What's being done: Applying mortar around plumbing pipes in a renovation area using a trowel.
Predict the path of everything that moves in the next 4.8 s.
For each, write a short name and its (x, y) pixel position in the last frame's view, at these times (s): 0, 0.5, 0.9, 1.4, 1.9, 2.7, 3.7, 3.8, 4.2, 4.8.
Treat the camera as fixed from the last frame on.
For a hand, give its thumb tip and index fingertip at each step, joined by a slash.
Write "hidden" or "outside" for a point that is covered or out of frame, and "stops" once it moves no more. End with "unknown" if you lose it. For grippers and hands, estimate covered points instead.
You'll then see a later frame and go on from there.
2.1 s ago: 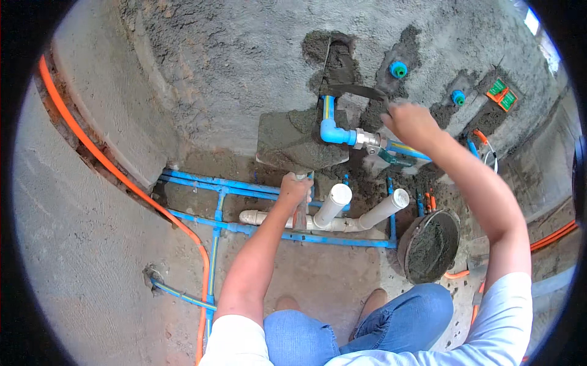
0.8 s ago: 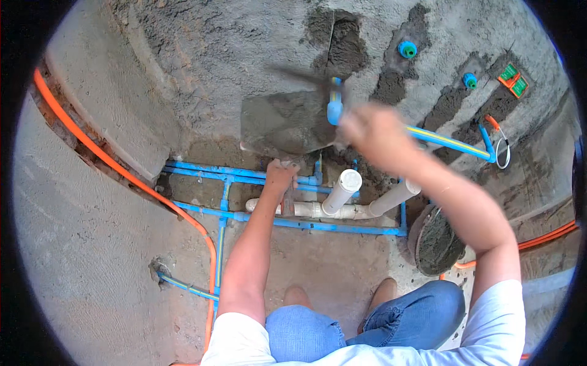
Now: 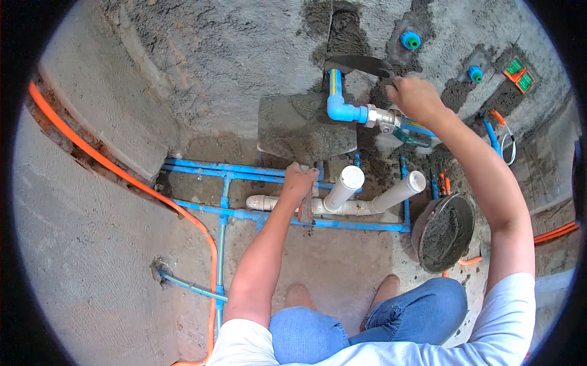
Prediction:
pointed steel trowel with wooden handle: (369, 66) (395, 54) (321, 141) (271, 155) (261, 177) (259, 168) (341, 71) (348, 54) (358, 28) (370, 5)
rectangular mortar hawk with handle: (305, 128) (316, 126) (287, 144) (250, 189) (246, 190) (263, 190) (251, 159) (249, 155) (303, 119) (313, 117)
left hand: (317, 171)/(308, 173) (328, 167)/(321, 171) (301, 185)/(294, 189) (275, 229)/(270, 231) (273, 217)/(273, 222) (285, 237)/(276, 236) (272, 212)/(265, 219) (270, 204)/(264, 210) (312, 166)/(305, 170) (327, 161)/(323, 165)
right hand: (390, 89)/(399, 92) (416, 86)/(422, 77) (344, 167)/(353, 164) (298, 182)/(304, 182) (290, 208)/(303, 205) (303, 183)/(310, 174) (368, 96)/(375, 82) (370, 90)/(375, 81) (372, 54)/(371, 65) (403, 17)/(414, 18)

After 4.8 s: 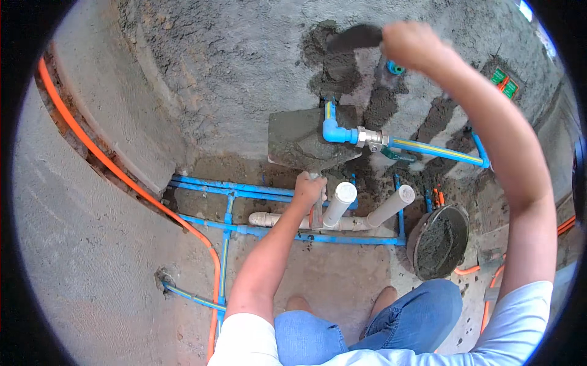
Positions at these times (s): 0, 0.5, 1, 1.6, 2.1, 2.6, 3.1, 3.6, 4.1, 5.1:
pointed steel trowel with wooden handle: (360, 38) (364, 67) (358, 21) (305, 165) (285, 175) (287, 168) (305, 167) (407, 187) (440, 189) (354, 120)
rectangular mortar hawk with handle: (312, 139) (312, 138) (307, 139) (275, 167) (279, 194) (260, 179) (275, 183) (282, 179) (296, 165) (294, 174)
left hand: (325, 180)/(321, 183) (326, 178)/(322, 182) (317, 180)/(312, 185) (292, 204)/(288, 206) (293, 225)/(284, 225) (279, 223)/(274, 228) (296, 233)/(287, 238) (293, 225)/(286, 227) (294, 202)/(293, 206) (301, 210)/(299, 211)
right hand: (388, 46)/(398, 45) (394, 74)/(405, 75) (371, 54)/(386, 59) (326, 188)/(339, 190) (315, 188)/(326, 187) (323, 175)/(322, 163) (337, 178)/(337, 168) (427, 206)/(428, 193) (453, 204)/(455, 196) (367, 144)/(366, 147)

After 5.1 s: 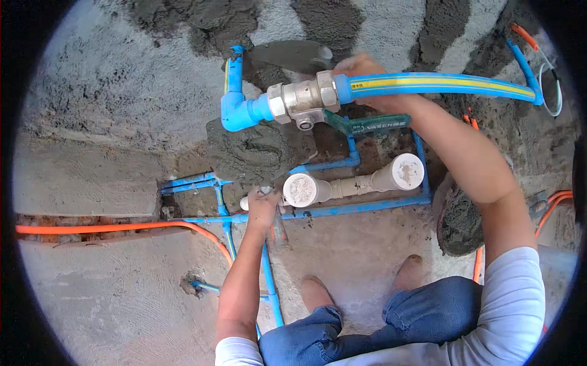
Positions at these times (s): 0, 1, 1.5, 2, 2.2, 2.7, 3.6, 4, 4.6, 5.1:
pointed steel trowel with wooden handle: (298, 57) (444, 216) (212, 126) (187, 86) (201, 140) (343, 250) (342, 243) (315, 228) (220, 231) (202, 217)
rectangular mortar hawk with handle: (260, 150) (270, 169) (272, 181) (278, 183) (285, 171) (250, 209) (207, 241) (216, 219) (233, 208) (228, 188)
left hand: (280, 192)/(280, 193) (292, 207)/(289, 209) (295, 212)/(291, 209) (295, 216)/(294, 208) (295, 212)/(290, 207) (275, 244)/(275, 244) (243, 244)/(245, 246) (251, 237)/(254, 240) (272, 247)/(268, 246) (258, 238)/(253, 234)
right hand: (332, 86)/(335, 89) (447, 256)/(448, 252) (201, 133)/(199, 137) (182, 81)/(182, 80) (175, 118)/(180, 122) (369, 270)/(369, 255) (370, 263)/(374, 250) (348, 261)/(351, 246) (257, 240)/(255, 224) (239, 232)/(242, 210)

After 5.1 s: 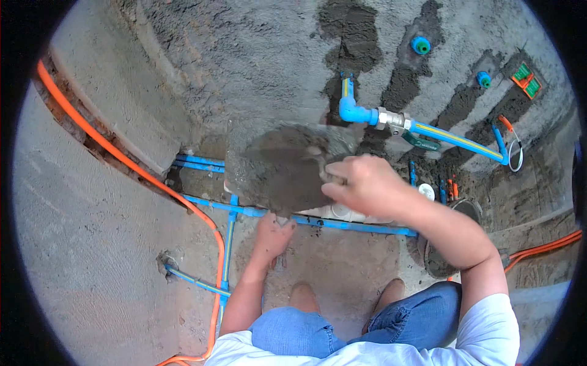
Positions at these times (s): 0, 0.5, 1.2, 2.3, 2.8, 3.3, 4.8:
pointed steel trowel with wooden handle: (298, 165) (363, 56) (301, 86) (299, 165) (270, 186) (271, 178) (325, 95)
rectangular mortar hawk with handle: (284, 167) (282, 170) (280, 136) (283, 165) (253, 169) (247, 161) (288, 161)
left hand: (294, 220)/(289, 216) (290, 220)/(283, 222) (288, 187)/(285, 190) (297, 207)/(293, 208) (280, 206)/(279, 207) (267, 208)/(264, 210) (281, 221)/(272, 215)
right hand: (336, 182)/(339, 169) (401, 74)/(403, 69) (354, 113)/(353, 105) (331, 191)/(334, 179) (297, 213)/(301, 204) (302, 192)/(305, 180) (376, 123)/(377, 102)

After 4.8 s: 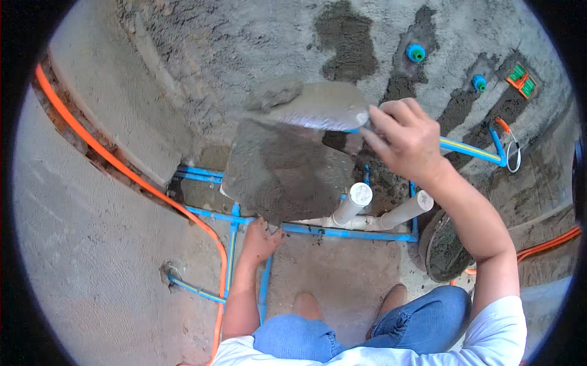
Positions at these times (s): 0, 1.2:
pointed steel trowel with wooden handle: (321, 107) (367, 42)
rectangular mortar hawk with handle: (286, 172) (305, 143)
left hand: (281, 231)/(272, 225) (308, 186)/(305, 186)
right hand: (372, 133)/(372, 112) (401, 65)/(409, 59)

